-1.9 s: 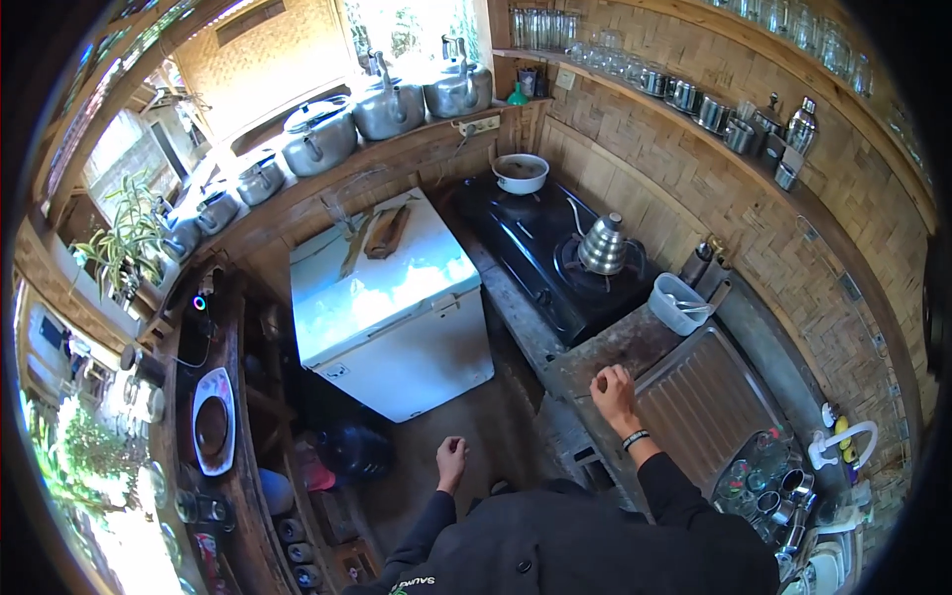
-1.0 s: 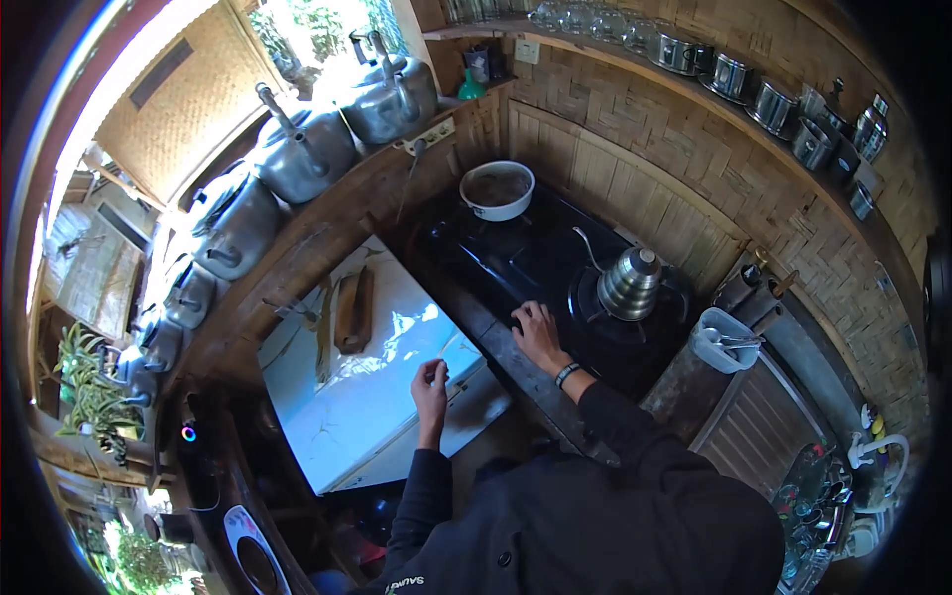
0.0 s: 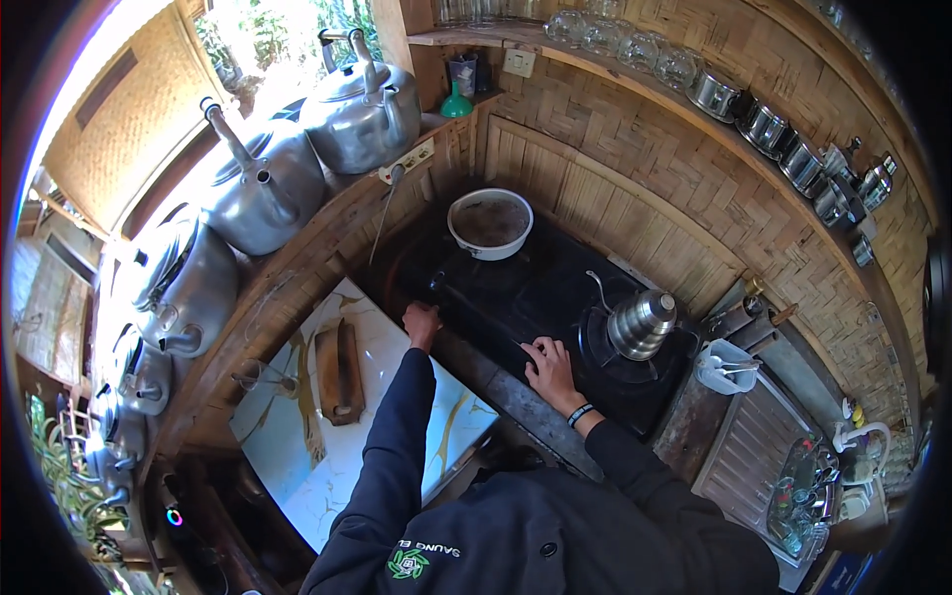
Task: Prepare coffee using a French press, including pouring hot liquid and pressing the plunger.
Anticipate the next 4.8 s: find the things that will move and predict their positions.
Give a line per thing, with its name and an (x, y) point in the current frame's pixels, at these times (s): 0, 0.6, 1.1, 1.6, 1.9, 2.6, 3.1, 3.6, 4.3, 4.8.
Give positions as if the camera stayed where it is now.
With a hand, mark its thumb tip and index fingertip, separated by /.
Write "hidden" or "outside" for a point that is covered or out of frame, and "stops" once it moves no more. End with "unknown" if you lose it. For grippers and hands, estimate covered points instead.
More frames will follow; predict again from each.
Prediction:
left hand: (433, 306)/(429, 311) (427, 305)/(426, 310) (428, 308)/(425, 309) (427, 310)/(420, 306) (424, 311)/(421, 305) (424, 311)/(421, 305) (426, 314)/(421, 307) (421, 321)/(430, 321) (417, 289)/(438, 292) (450, 284)/(459, 286)
right hand: (528, 366)/(524, 347) (525, 365)/(521, 348) (527, 364)/(522, 348) (526, 364)/(522, 347) (525, 364)/(521, 349) (526, 363)/(521, 348) (517, 351)/(516, 340) (456, 263)/(448, 273) (452, 254)/(445, 262) (465, 255)/(461, 269)

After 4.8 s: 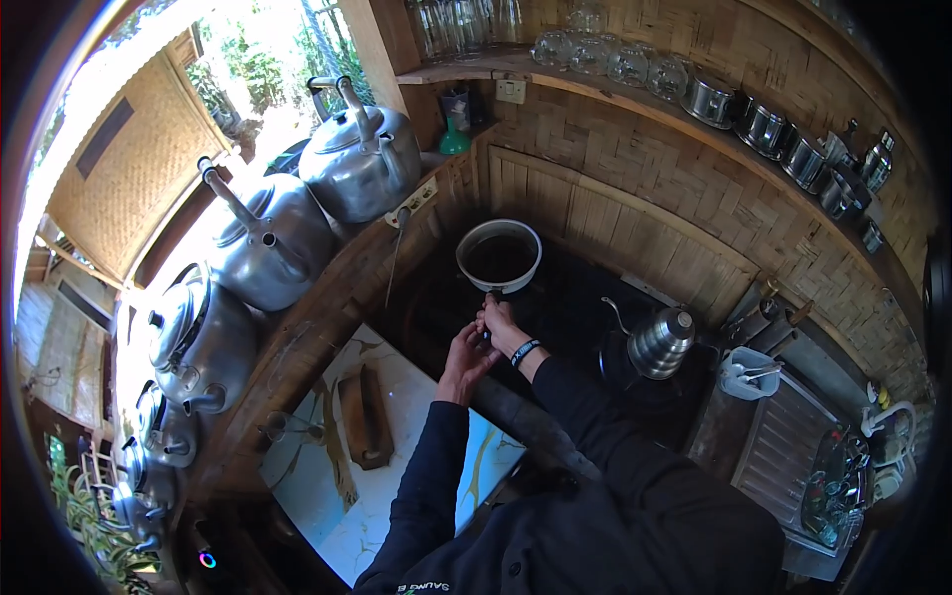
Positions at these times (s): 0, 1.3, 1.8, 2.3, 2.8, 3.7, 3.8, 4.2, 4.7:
metal saucepan with black handle: (498, 256) (459, 365) (417, 447) (369, 553) outside outside stops
left hand: (474, 323)/(482, 325) (508, 452)/(517, 447) (493, 519)/(500, 510) outside/(463, 586) outside outside unknown
right hand: (486, 292)/(483, 306) (498, 418)/(504, 430) (476, 490)/(488, 498) (433, 577)/(449, 581) outside outside outside stops

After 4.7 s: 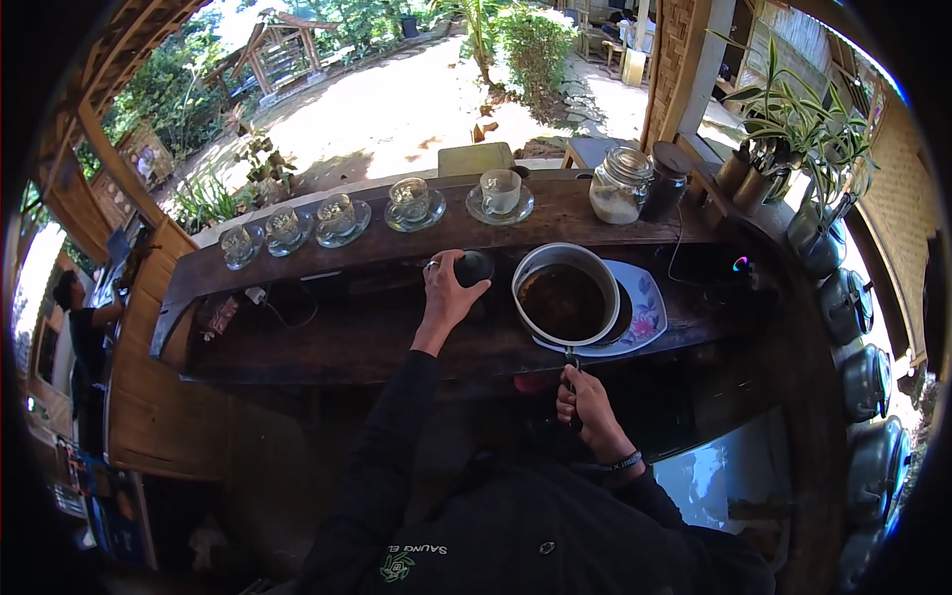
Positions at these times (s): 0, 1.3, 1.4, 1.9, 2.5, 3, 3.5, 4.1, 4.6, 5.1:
left hand: (484, 283)/(461, 256) (482, 283)/(458, 257) (483, 283)/(459, 257) (484, 283)/(461, 249) (482, 281)/(466, 246) (472, 272)/(463, 253) (475, 258)/(461, 242) (468, 261)/(456, 234) (467, 262)/(457, 260) (460, 247)/(457, 243)

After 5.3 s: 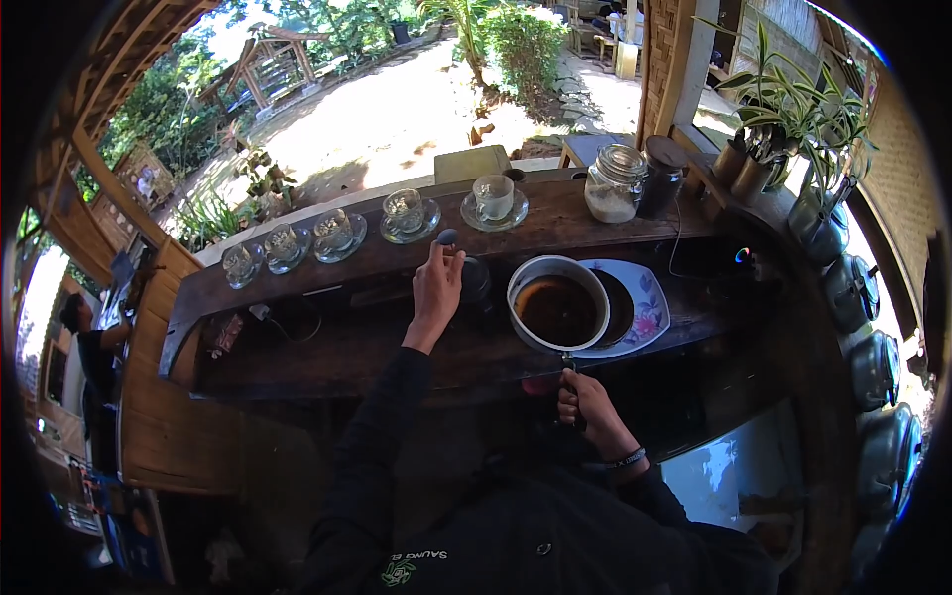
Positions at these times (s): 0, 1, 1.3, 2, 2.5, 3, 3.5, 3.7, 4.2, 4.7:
metal saucepan with black handle: (558, 305) (557, 305) (560, 307) (563, 304) (562, 305) (566, 303) (566, 301) (566, 298) (561, 276) (552, 263)
French press lid with plunger: (467, 271) (464, 273) (469, 272) (462, 260) (474, 274) (483, 268) (462, 232) (434, 241) (390, 342) (402, 346)
cigarette: hidden hidden hidden hidden hidden (448, 252) (407, 233) (388, 225) (361, 345) hidden
left hand: (460, 258)/(454, 253) (479, 286)/(450, 257) (480, 285)/(458, 262) (463, 245)/(453, 240) (469, 265)/(468, 256) (483, 268)/(481, 259) (452, 223)/(451, 221) (416, 234)/(419, 231) (366, 343)/(368, 338) (373, 339)/(371, 339)
right hand: (568, 372)/(566, 384) (568, 372)/(567, 387) (570, 374)/(569, 387) (572, 372)/(570, 384) (572, 371)/(572, 385) (576, 369)/(574, 383) (576, 368)/(575, 382) (576, 367)/(575, 380) (573, 353)/(569, 366) (563, 342)/(556, 352)

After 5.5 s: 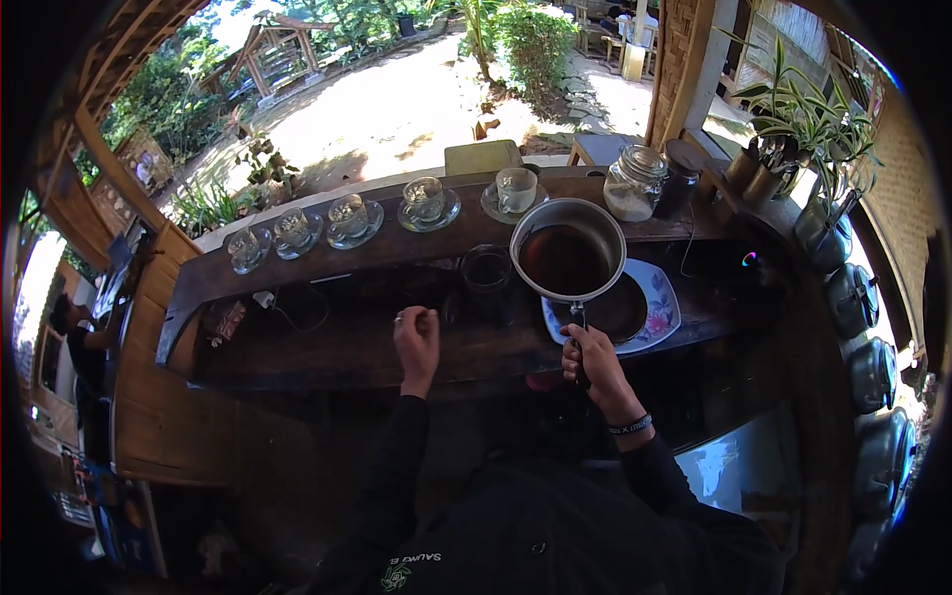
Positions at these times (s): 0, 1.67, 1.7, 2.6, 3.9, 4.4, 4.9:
metal saucepan with black handle: (568, 250) (567, 242) (565, 242) (556, 236) (548, 229) stops
left hand: (432, 313)/(423, 315) (500, 321)/(497, 318) stops

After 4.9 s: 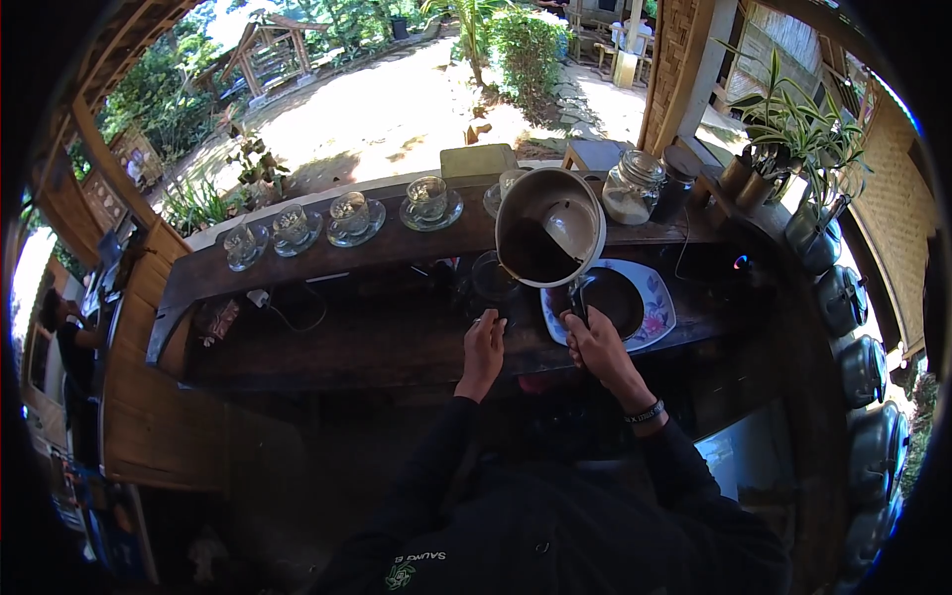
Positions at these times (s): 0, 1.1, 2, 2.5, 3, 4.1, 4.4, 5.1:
metal saucepan with black handle: (550, 228) (540, 224) (533, 225) (530, 227) (530, 230) (522, 231) (519, 232) (515, 234)
right hand: (569, 316)/(569, 326) (561, 319)/(570, 327) (560, 322)/(569, 324) (559, 325)/(568, 326) (559, 327)/(569, 325) (558, 334)/(572, 325) stops

